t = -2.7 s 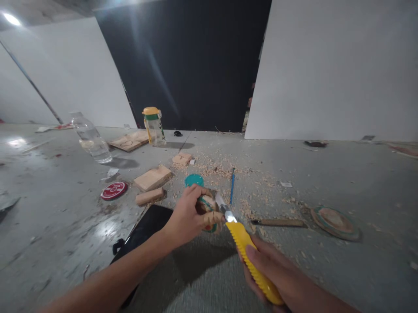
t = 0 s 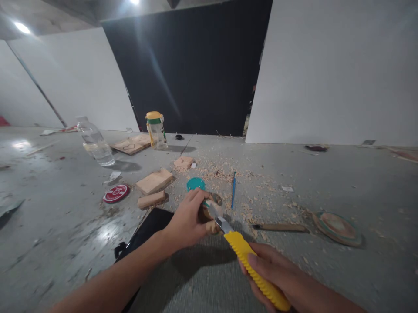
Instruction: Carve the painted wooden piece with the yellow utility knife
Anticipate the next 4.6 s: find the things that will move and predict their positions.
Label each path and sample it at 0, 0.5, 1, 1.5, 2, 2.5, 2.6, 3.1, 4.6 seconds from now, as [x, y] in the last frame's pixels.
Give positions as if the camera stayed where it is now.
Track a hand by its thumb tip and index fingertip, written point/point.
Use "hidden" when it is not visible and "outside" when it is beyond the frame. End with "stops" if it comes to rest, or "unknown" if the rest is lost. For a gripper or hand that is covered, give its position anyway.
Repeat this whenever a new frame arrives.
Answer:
yellow utility knife: [246, 254] [244, 252] [250, 245] [262, 230] [257, 227] [255, 228] [255, 229] [258, 229] [262, 238]
painted wooden piece: [210, 213] [209, 211] [210, 210] [212, 208] [213, 207] [213, 212] [213, 213] [212, 217] [215, 220]
left hand: [224, 223]/[214, 209] [224, 218]/[214, 208] [219, 214]/[212, 203] [222, 213]/[208, 206] [219, 216]/[225, 206] [219, 221]/[223, 221] [221, 223]/[223, 222] [228, 230]/[227, 228] [224, 229]/[228, 230]
right hand: [241, 251]/[242, 274] [242, 249]/[242, 273] [248, 231]/[249, 255] [262, 255]/[258, 248] [261, 238]/[241, 214] [261, 235]/[241, 213] [261, 236]/[242, 214] [268, 236]/[251, 216] [271, 246]/[247, 225]

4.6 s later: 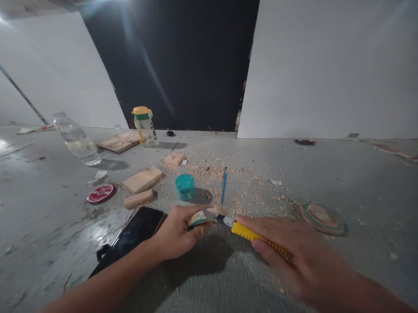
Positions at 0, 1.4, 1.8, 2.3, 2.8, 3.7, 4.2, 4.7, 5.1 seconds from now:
yellow utility knife: [248, 233] [261, 208] [247, 228] [252, 225] [250, 216] [270, 178] [229, 166] [232, 186] [224, 199]
painted wooden piece: [203, 217] [202, 212] [202, 214] [204, 218] [202, 212] [194, 200] [193, 203] [196, 204] [194, 209]
left hand: [211, 226]/[216, 227] [210, 217]/[216, 211] [208, 219]/[212, 216] [214, 226]/[221, 220] [214, 219]/[218, 218] [204, 204]/[205, 202] [198, 208]/[191, 200] [205, 206]/[208, 200] [200, 207]/[206, 199]
right hand: [256, 241]/[234, 221] [262, 212]/[247, 198] [255, 236]/[234, 217] [263, 229]/[244, 213] [258, 221]/[240, 204] [272, 185]/[263, 179] [225, 172]/[226, 170] [219, 183]/[218, 199] [216, 197]/[235, 213]

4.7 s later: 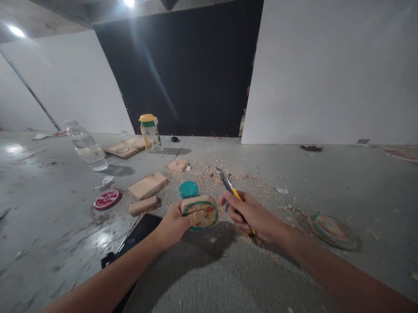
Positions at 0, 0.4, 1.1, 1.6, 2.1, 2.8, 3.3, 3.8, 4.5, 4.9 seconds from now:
yellow utility knife: [236, 196] [228, 209] [233, 223] [236, 210] [242, 216] [230, 255] [227, 219] [228, 258] [230, 240] [240, 219]
painted wooden piece: [200, 213] [197, 219] [195, 238] [194, 230] [196, 241] [190, 269] [188, 303] [177, 270] [168, 289] [177, 288]
left hand: [209, 216]/[212, 208] [204, 217]/[210, 208] [202, 238]/[199, 237] [202, 227]/[205, 226] [192, 238]/[201, 241] [177, 270]/[201, 261] outside/[202, 305] [165, 267]/[188, 259] [151, 297]/[182, 290] [159, 294]/[187, 290]
right hand: [223, 192]/[222, 208] [220, 206]/[239, 224] [218, 234]/[240, 228] [223, 210]/[243, 211] [226, 225]/[253, 227] [214, 281]/[243, 257] [214, 233]/[237, 228] [208, 278]/[241, 261] [218, 247]/[245, 236] [227, 226]/[252, 228]

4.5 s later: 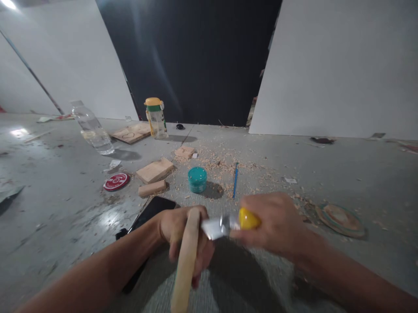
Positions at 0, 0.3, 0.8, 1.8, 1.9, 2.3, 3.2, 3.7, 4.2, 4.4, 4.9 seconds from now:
yellow utility knife: [244, 220] [253, 202] [237, 255] [245, 227] [244, 226] [246, 225] [258, 210] [253, 218] [275, 178] [261, 190] [250, 205]
painted wooden piece: [187, 259] [194, 259] [199, 256] [205, 229] [206, 233] [207, 230] [214, 224] [213, 233] [220, 234] [215, 214] [214, 206]
left hand: [175, 264]/[198, 262] [179, 263]/[203, 262] [182, 263]/[204, 257] [205, 229]/[212, 230] [207, 235]/[212, 233] [207, 235]/[215, 233] [220, 234]/[221, 222] [221, 242]/[221, 230] [225, 248]/[225, 234] [225, 218]/[225, 213] [226, 213]/[227, 204]
right hand: [235, 225]/[257, 218] [240, 208]/[264, 212] [226, 282]/[248, 254] [226, 239]/[257, 233] [227, 239]/[255, 232] [230, 238]/[257, 230] [241, 219]/[266, 220] [239, 232]/[260, 223] [260, 175]/[279, 190] [247, 190]/[272, 203] [235, 208]/[260, 216]

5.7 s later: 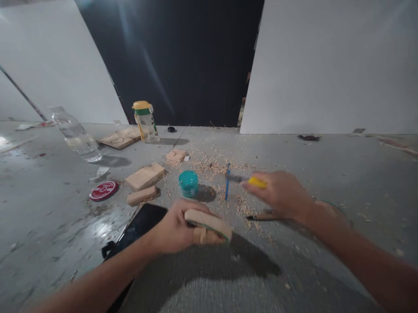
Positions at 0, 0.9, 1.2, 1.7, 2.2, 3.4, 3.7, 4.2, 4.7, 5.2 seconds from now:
yellow utility knife: [254, 182] [249, 205] [249, 202] [243, 209] [244, 210] [272, 169] [281, 171] [247, 205] [248, 210] [298, 170]
painted wooden piece: [208, 225] [203, 198] [213, 219] [212, 215] [208, 207] [211, 215] [208, 209] [211, 216] [209, 213] [215, 220]
left hand: [225, 240]/[226, 231] [201, 190]/[206, 191] [214, 220]/[213, 205] [219, 223]/[217, 211] [213, 219]/[219, 208] [221, 221]/[222, 221] [219, 216]/[222, 213] [219, 223]/[222, 224] [216, 220]/[225, 209] [222, 229]/[229, 221]
right hand: [244, 187]/[263, 195] [234, 210]/[253, 216] [233, 208]/[256, 213] [228, 215]/[249, 218] [228, 217]/[248, 215] [260, 174]/[273, 189] [271, 169]/[279, 186] [232, 210]/[255, 214] [232, 217]/[255, 219] [277, 167]/[289, 184]

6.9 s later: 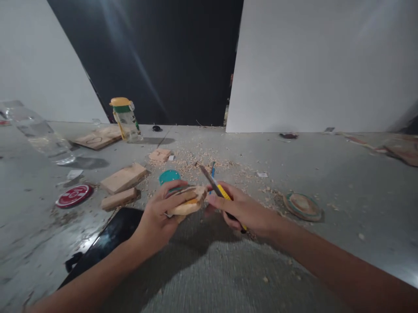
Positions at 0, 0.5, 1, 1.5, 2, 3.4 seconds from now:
yellow utility knife: [223, 194] [223, 201] [219, 212] [218, 219] [216, 216] [212, 226]
painted wooden piece: [187, 201] [190, 210] [186, 214] [184, 211] [183, 211] [180, 212]
wooden-handled carving tool: [251, 213] [251, 213] [267, 217] [262, 214] [255, 212] [255, 212]
left hand: [186, 208]/[198, 194] [200, 231]/[190, 188] [199, 226]/[184, 202] [195, 219]/[182, 205] [194, 215]/[181, 202] [195, 224]/[182, 208]
right hand: [206, 195]/[205, 196] [201, 207]/[200, 205] [211, 217]/[219, 220] [208, 225]/[218, 227] [205, 222]/[215, 229] [205, 228]/[215, 240]

